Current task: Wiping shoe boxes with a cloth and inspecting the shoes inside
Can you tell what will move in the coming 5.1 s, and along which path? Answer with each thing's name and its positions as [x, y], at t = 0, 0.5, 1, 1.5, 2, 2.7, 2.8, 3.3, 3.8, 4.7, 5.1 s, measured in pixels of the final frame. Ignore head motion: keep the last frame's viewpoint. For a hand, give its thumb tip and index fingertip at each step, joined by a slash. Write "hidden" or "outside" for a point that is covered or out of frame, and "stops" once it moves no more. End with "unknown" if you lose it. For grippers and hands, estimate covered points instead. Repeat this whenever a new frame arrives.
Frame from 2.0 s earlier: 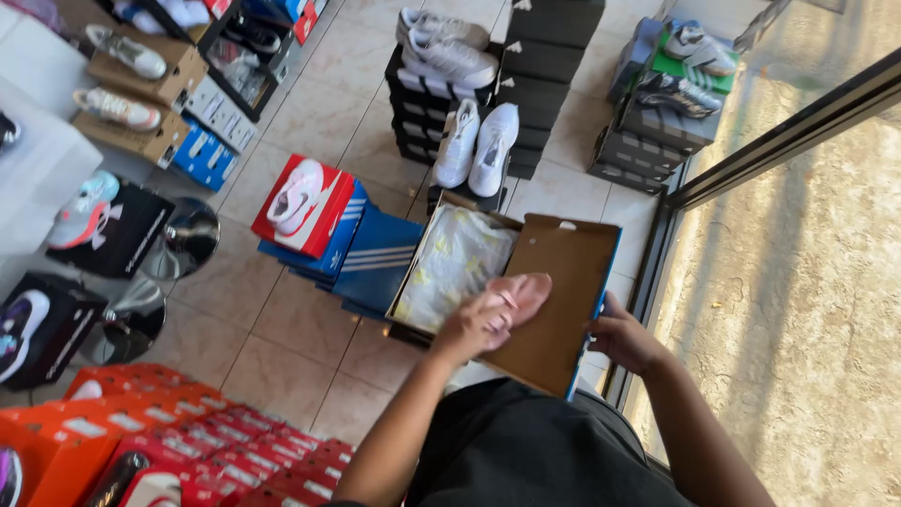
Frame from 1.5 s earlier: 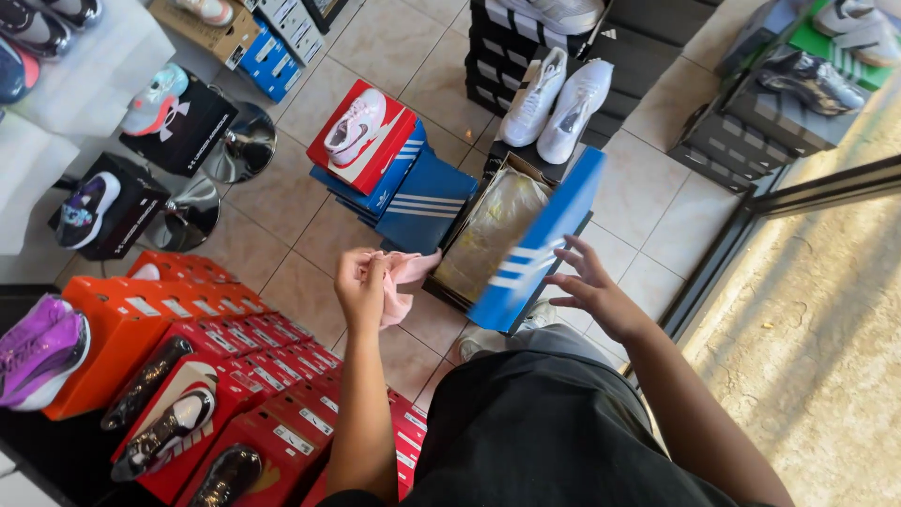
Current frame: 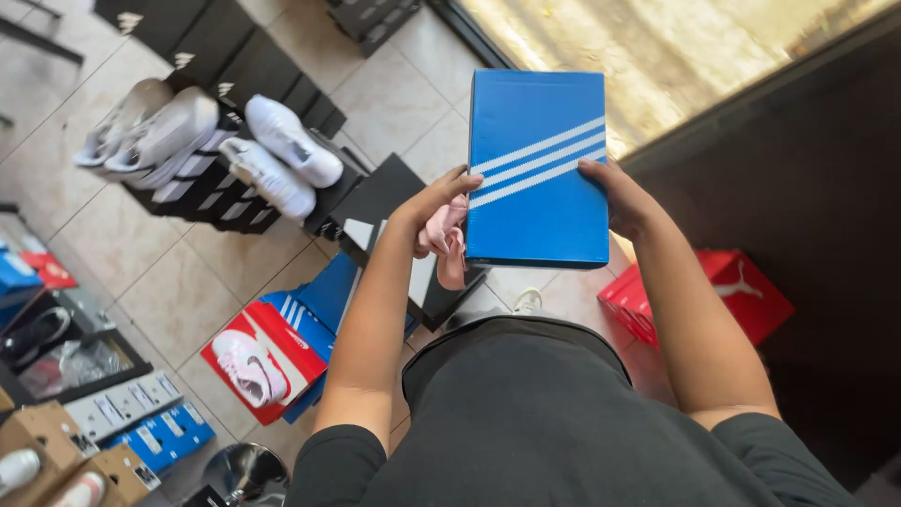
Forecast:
pink cloth: [445, 239] [513, 283] [529, 332] [561, 287] [503, 307] [562, 296] [563, 294] [584, 283] [576, 287] [326, 276] [354, 284]
blue Adidas shoe box: [538, 169] [594, 213] [600, 244] [663, 309] [591, 263] [600, 267] [600, 265] [618, 240] stops
left hand: [491, 178]/[472, 166] [549, 225]/[530, 200] [564, 297]/[546, 259] [545, 296]/[598, 254] [517, 280]/[510, 277] [558, 287]/[550, 287] [556, 300]/[559, 289] [578, 267]/[571, 264] [570, 296]/[573, 277] [359, 328]/[377, 335] [363, 342]/[378, 343]
right hand: [569, 155]/[581, 147] [720, 238]/[710, 210] [610, 315]/[641, 304] [716, 369]/[706, 340] [634, 284]/[623, 282] [602, 280]/[591, 285] [602, 283]/[590, 287] [604, 281]/[599, 280] [584, 293]/[584, 288] [325, 283]/[307, 257] [341, 294]/[347, 270]

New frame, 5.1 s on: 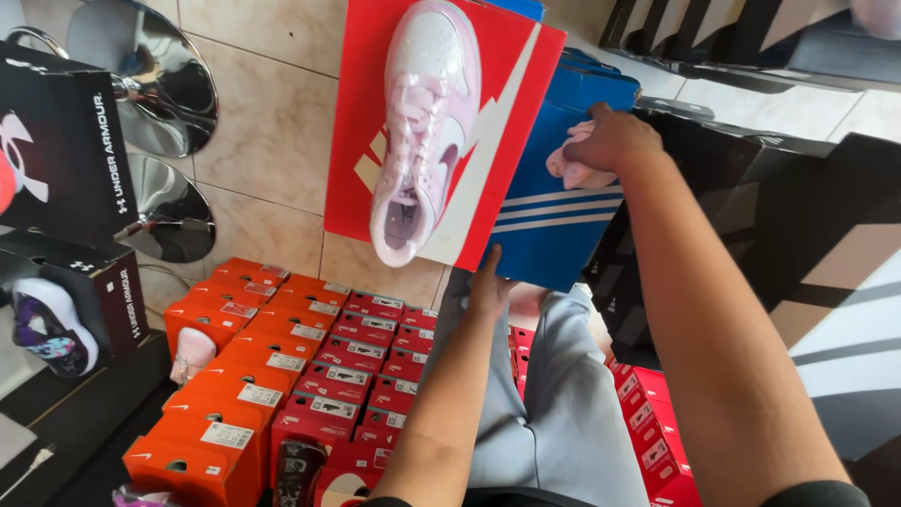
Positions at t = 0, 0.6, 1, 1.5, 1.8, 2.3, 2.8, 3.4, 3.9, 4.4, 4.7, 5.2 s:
pink cloth: [577, 158] [581, 368] outside outside outside outside outside outside outside outside [793, 365] outside
blue Adidas shoe box: [558, 190] [519, 403] outside outside [900, 375] outside [864, 391] outside [894, 481] outside [881, 438] [886, 435]
left hand: [497, 234]/[493, 231] [447, 417]/[446, 382] outside [887, 474]/[715, 363] [753, 367]/[687, 307] [768, 388]/[715, 335] [742, 392]/[703, 354] [789, 444]/[697, 393] [764, 439]/[651, 377] [789, 434]/[669, 382] [743, 388]/[697, 354] [750, 389]/[701, 357]
right hand: [555, 153]/[588, 117] [572, 362]/[567, 347] outside outside outside [817, 453]/outside outside outside outside [893, 329]/outside [809, 376]/[800, 356] [897, 440]/outside

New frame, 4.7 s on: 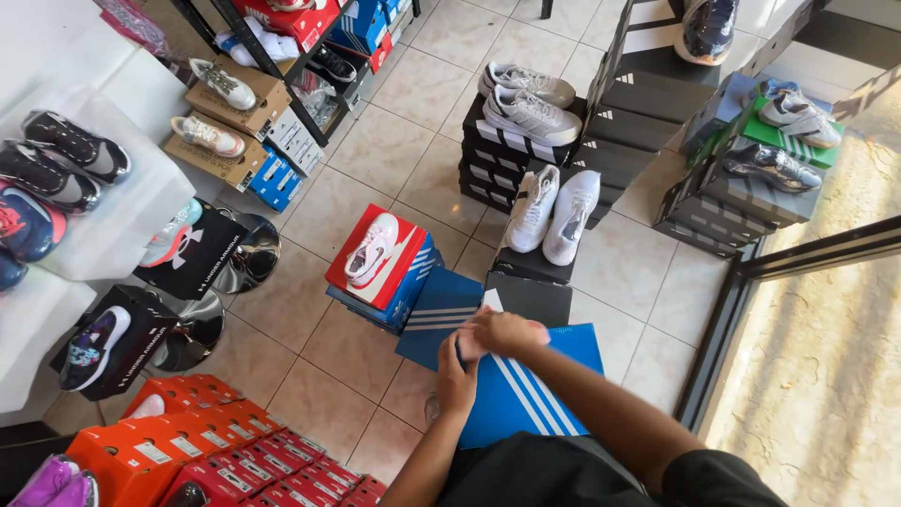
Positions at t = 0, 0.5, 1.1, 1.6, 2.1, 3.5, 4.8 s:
pink cloth: [486, 335] [531, 338] [495, 389] [501, 387] [599, 343] [571, 353] [565, 400]
blue Adidas shoe box: [532, 387] [535, 389] [537, 382] [541, 383] [542, 382] [530, 339] [518, 330]
left hand: [474, 353]/[455, 332] [474, 348]/[461, 341] [462, 348]/[458, 340] [467, 342]/[461, 337] [468, 342]/[462, 338] [502, 340]/[483, 312] [518, 356]/[514, 324]
right hand: [487, 334]/[492, 338] [516, 360]/[512, 339] [479, 425]/[473, 396] [490, 426]/[489, 396] [569, 353]/[579, 335] [553, 360]/[582, 344] [559, 404]/[566, 402]

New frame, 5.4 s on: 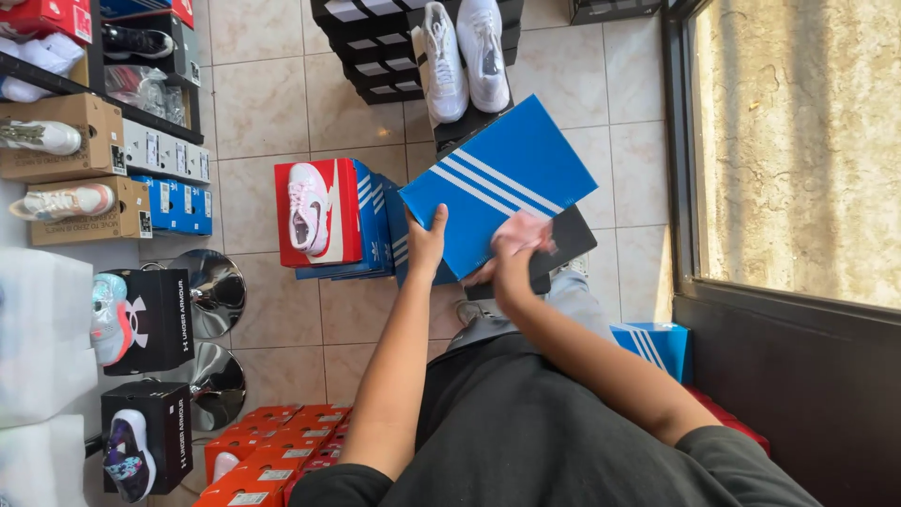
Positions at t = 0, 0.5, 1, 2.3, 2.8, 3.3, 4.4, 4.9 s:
pink cloth: [521, 235] [609, 209] [605, 234] [395, 228] [397, 164] [408, 115] [575, 294] [681, 252]
blue Adidas shoe box: [497, 187] [497, 190] [516, 197] [462, 180] [451, 186] [458, 191] [523, 205] [609, 142]
left hand: [444, 201]/[407, 202] [447, 198]/[410, 209] [464, 220]/[434, 231] [343, 253]/[342, 232] [343, 250]/[342, 230] [352, 256]/[348, 240] [500, 212]/[464, 206] [566, 176]/[540, 140]
right hand: [504, 240]/[522, 233] [598, 216]/[600, 208] [596, 228]/[594, 222] [420, 236]/[395, 224] [429, 189]/[422, 174] [438, 152]/[420, 131] [543, 246]/[542, 241] [636, 171]/[622, 213]

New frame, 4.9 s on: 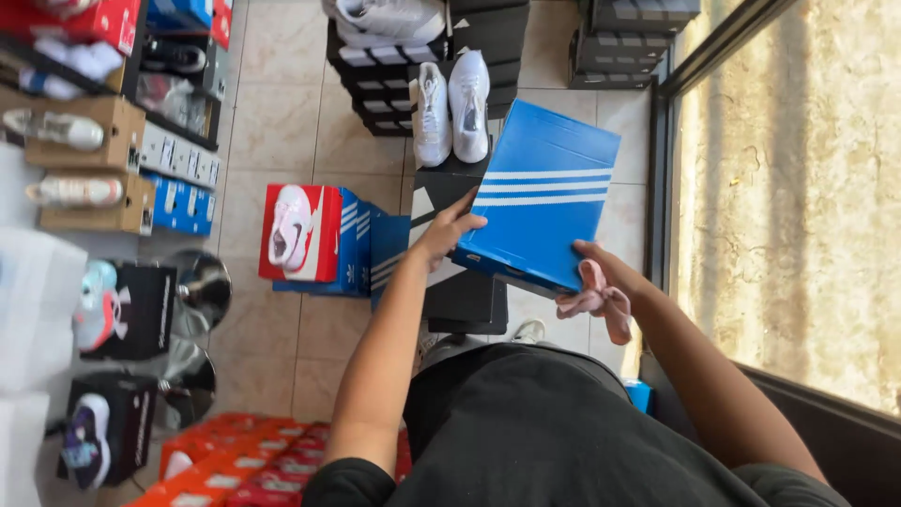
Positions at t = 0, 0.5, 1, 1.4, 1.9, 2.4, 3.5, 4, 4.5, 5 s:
pink cloth: [597, 300] [512, 409] [517, 433] [536, 420] [543, 398] [548, 399] [378, 260] [391, 230] [419, 226] [443, 239]
blue Adidas shoe box: [539, 194] [588, 301] [626, 425] [621, 424] [611, 405] [621, 403] stops
blue Adidas shoe box: [390, 258] [390, 258] [390, 258] [390, 258] [390, 258] [390, 258] [390, 258] [393, 248] [414, 255] [435, 270]
left hand: [495, 219]/[484, 185] [533, 288]/[543, 256] [588, 403]/[606, 373] [588, 397]/[597, 379] [583, 381]/[595, 370] [574, 377]/[577, 364] [356, 316]/[363, 327] [387, 290]/[389, 302] [367, 293]/[369, 304] [369, 311]/[371, 322]
right hand: [562, 222]/[553, 259] [557, 378]/[536, 375] [559, 448]/[535, 407] [559, 434]/[545, 409] [563, 415]/[553, 398] [565, 411]/[557, 409] [378, 271]/[390, 251] [387, 223]/[395, 207] [403, 234]/[415, 215] [408, 273]/[417, 255]

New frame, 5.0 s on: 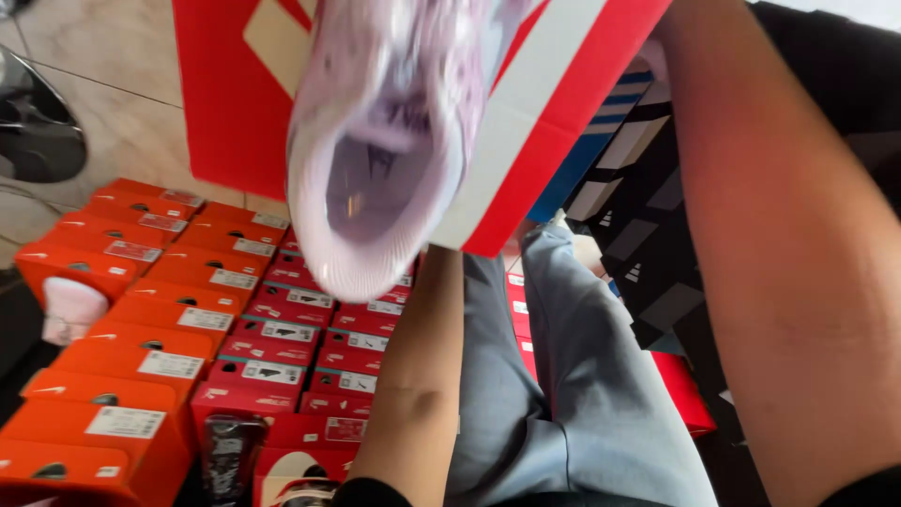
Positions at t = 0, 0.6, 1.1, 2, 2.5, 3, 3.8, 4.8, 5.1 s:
pink cloth: [653, 59] [557, 194] [656, 467] outside outside outside outside outside outside
blue Adidas shoe box: [598, 127] [471, 263] outside outside outside outside outside outside outside
left hand: [443, 176]/[430, 178] [388, 300]/[391, 285] outside outside/[881, 478] outside/[805, 362] outside/[881, 463] outside/[794, 421] outside/[750, 399] outside/[763, 407]
right hand: [536, 105]/[562, 57] [541, 180]/[539, 151] [630, 483]/[640, 415] outside outside outside outside outside outside

